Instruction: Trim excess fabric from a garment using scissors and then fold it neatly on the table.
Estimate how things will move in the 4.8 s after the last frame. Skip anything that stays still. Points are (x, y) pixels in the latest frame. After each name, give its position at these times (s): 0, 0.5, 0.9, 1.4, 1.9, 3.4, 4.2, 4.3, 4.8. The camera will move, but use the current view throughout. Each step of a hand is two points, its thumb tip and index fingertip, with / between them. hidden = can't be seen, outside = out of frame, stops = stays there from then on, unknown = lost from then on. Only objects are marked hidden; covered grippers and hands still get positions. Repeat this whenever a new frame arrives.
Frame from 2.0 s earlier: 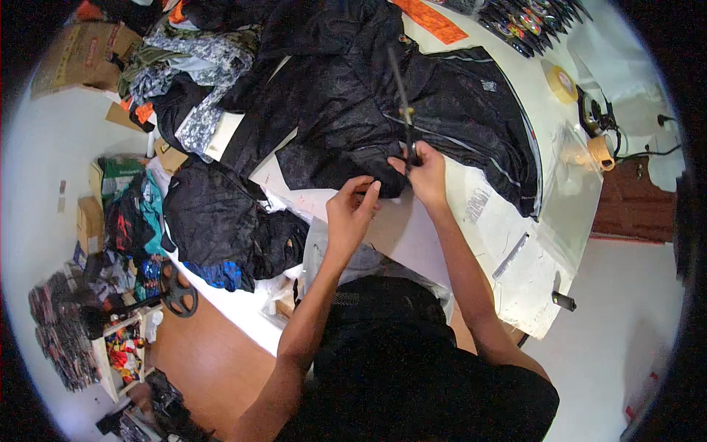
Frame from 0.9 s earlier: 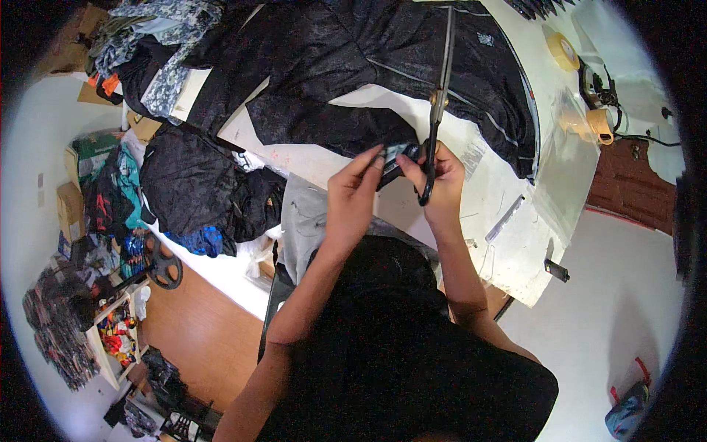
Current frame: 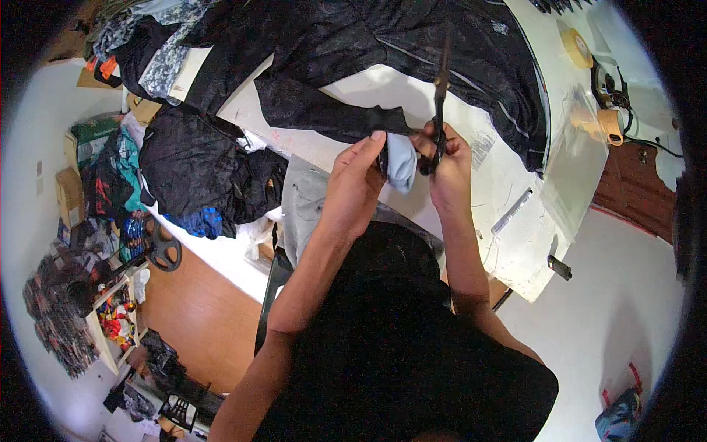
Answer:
large black tailor's scissors: (441, 86) (469, 84) (454, 78) (481, 79) (496, 108) (561, 82) (474, 161) (467, 174) (456, 182)
black jacket with light blue lining: (403, 35) (403, 36) (408, 34) (403, 34) (394, 36) (380, 33) (396, 28) (397, 23) (381, 20)
left hand: (373, 132)/(396, 136) (371, 124)/(399, 135) (368, 128)/(392, 132) (356, 125)/(390, 99) (375, 111)/(383, 94) (404, 124)/(374, 79) (357, 79)/(335, 47) (348, 69)/(325, 36) (338, 75)/(318, 31)
right hand: (418, 136)/(425, 134) (413, 152)/(433, 140) (431, 136)/(438, 132) (443, 129)/(453, 131) (459, 172)/(472, 178) (454, 114)/(487, 129) (489, 247)/(470, 225) (487, 258)/(471, 235) (481, 259)/(470, 238)

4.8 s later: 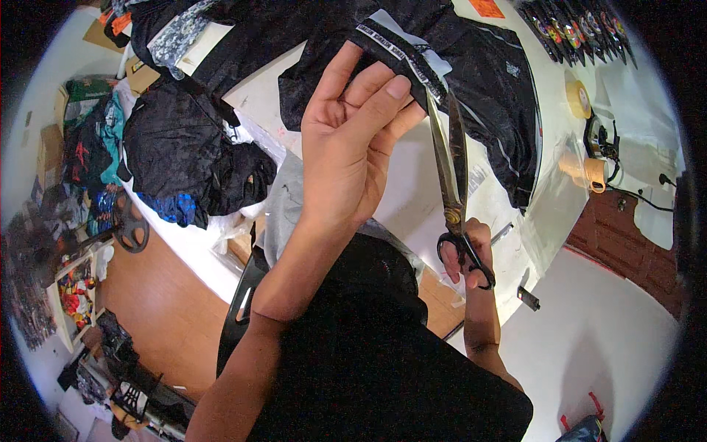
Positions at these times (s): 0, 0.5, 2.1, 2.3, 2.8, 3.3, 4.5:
large black tailor's scissors: (454, 210) (456, 213) (480, 187) (483, 186) (506, 181) (562, 99) (581, 121)
left hand: (389, 89)/(374, 39) (395, 97)/(373, 44) (408, 100)/(386, 53) (413, 104)/(386, 51) (411, 107)/(385, 56) (420, 126)/(396, 76) (425, 147)/(403, 91)
right hand: (471, 284)/(458, 263) (471, 287)/(461, 264) (437, 232)/(484, 220) (440, 227)/(486, 225) (450, 226)/(486, 228) (450, 159)/(483, 167) (466, 159)/(501, 173)

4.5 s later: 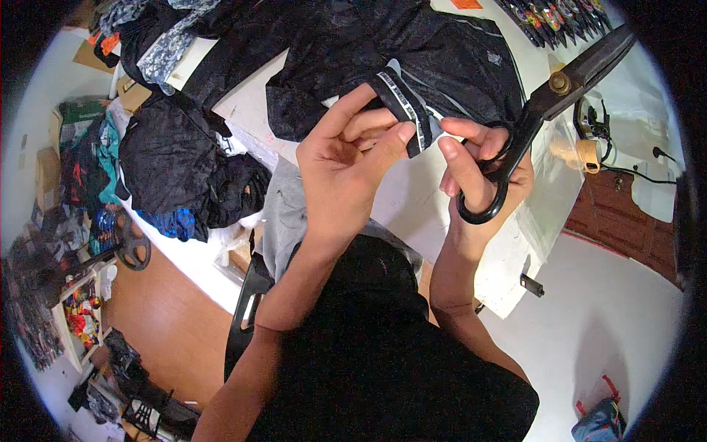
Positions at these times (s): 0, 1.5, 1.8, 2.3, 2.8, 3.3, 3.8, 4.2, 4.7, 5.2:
large black tailor's scissors: (556, 91) (498, 174) (490, 178) (498, 178) (512, 132) (464, 100) (453, 98) (456, 114) (497, 117) (454, 112)
black jacket with light blue lining: (409, 46) (410, 43) (406, 45) (409, 46) (405, 37) (416, 46) (423, 50) stops
left hand: (404, 135)/(378, 85) (388, 95)/(355, 52) (386, 93)/(349, 48) (387, 94)/(349, 49) (380, 113)/(373, 74) (354, 163)/(370, 125) (370, 158)/(376, 149) (334, 142)/(343, 125) (334, 151)/(337, 140) (356, 163)/(358, 155)
right hand: (445, 142)/(482, 153) (458, 220)/(500, 219) (458, 218)/(501, 224) (474, 205)/(509, 226) (459, 198)/(477, 199) (420, 145)/(426, 164) (395, 181)/(427, 174) (388, 196)/(423, 186) (424, 169)/(448, 172) (407, 180)/(426, 180)

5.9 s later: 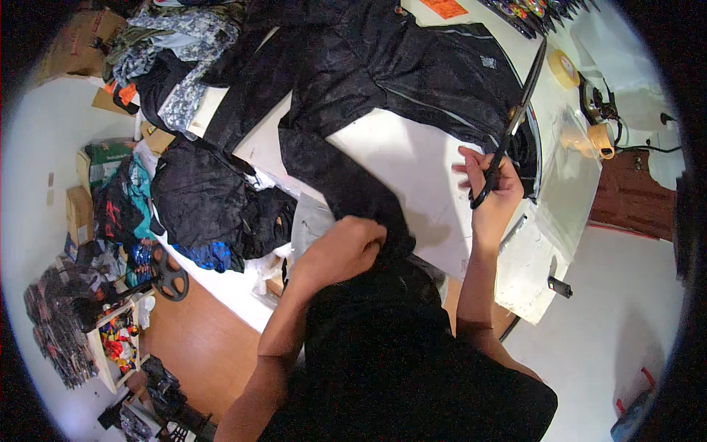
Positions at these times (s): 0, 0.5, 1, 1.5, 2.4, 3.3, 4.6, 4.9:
large black tailor's scissors: (515, 117) (506, 113) (532, 123) (478, 82) (520, 68) (521, 71) (458, 52) (409, 67)
black jacket with light blue lining: (398, 75) (415, 62) (448, 34) (417, 32) (396, 46) (422, 34) (399, 25) (392, 35)
left hand: (373, 242)/(379, 237) (315, 317)/(321, 318) unknown
right hand: (469, 158)/(478, 164) (475, 142)/(479, 137) (495, 148)/(499, 142) (465, 116)/(473, 114) (511, 92)/(519, 98) (514, 98)/(521, 101) (421, 120)/(432, 96) (379, 149)/(393, 120)

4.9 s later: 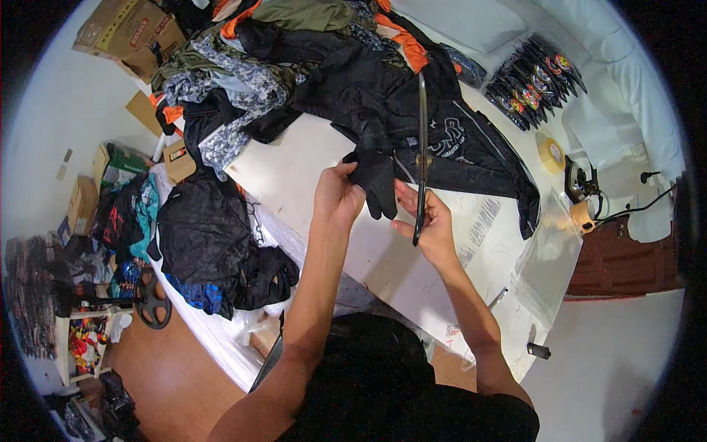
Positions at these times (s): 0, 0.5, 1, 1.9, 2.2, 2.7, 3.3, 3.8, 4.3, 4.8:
large black tailor's scissors: (423, 161) (455, 165) (446, 175) (445, 187) (446, 190) (448, 202) (469, 219) (510, 188) stops
black jacket with light blue lining: (414, 133) (414, 140) (412, 141) (416, 144) (418, 144) (416, 150) (406, 159) stops
left hand: (354, 164)/(362, 151) (355, 177)/(359, 163) (393, 250)/(387, 239) (361, 226)/(377, 230) (360, 225)/(378, 220) (403, 245)/(382, 196) (405, 231)/(378, 180) (420, 243)/(396, 188) (411, 250)/(423, 209) (422, 244)/(415, 210)
right hand: (391, 224)/(405, 202) (422, 211)/(436, 211) (409, 219)/(425, 222) (412, 241)/(424, 240) (413, 243)/(426, 242) (410, 257)/(424, 251) (430, 263)/(445, 267) (433, 237)/(460, 242) (435, 232)/(462, 236) (444, 231)/(466, 238)

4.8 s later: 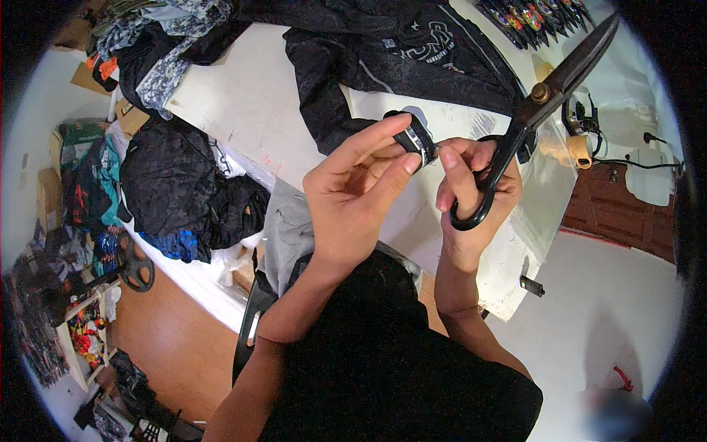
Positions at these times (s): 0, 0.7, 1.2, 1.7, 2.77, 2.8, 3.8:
large black tailor's scissors: (539, 99) (559, 109) (497, 140) (452, 177) (497, 145) (504, 140) (545, 89)
left hand: (413, 168)/(402, 120) (412, 166)/(407, 119) (391, 139)/(373, 90) (380, 98)/(351, 45) (394, 118)/(368, 57) (395, 120)/(370, 60) (410, 147)/(395, 95)
right hand: (444, 151)/(475, 163) (455, 144)/(485, 165) (438, 209)/(463, 204) (413, 239)/(447, 226) (441, 222)/(464, 215) (446, 216)/(465, 209) (441, 143)/(474, 156)

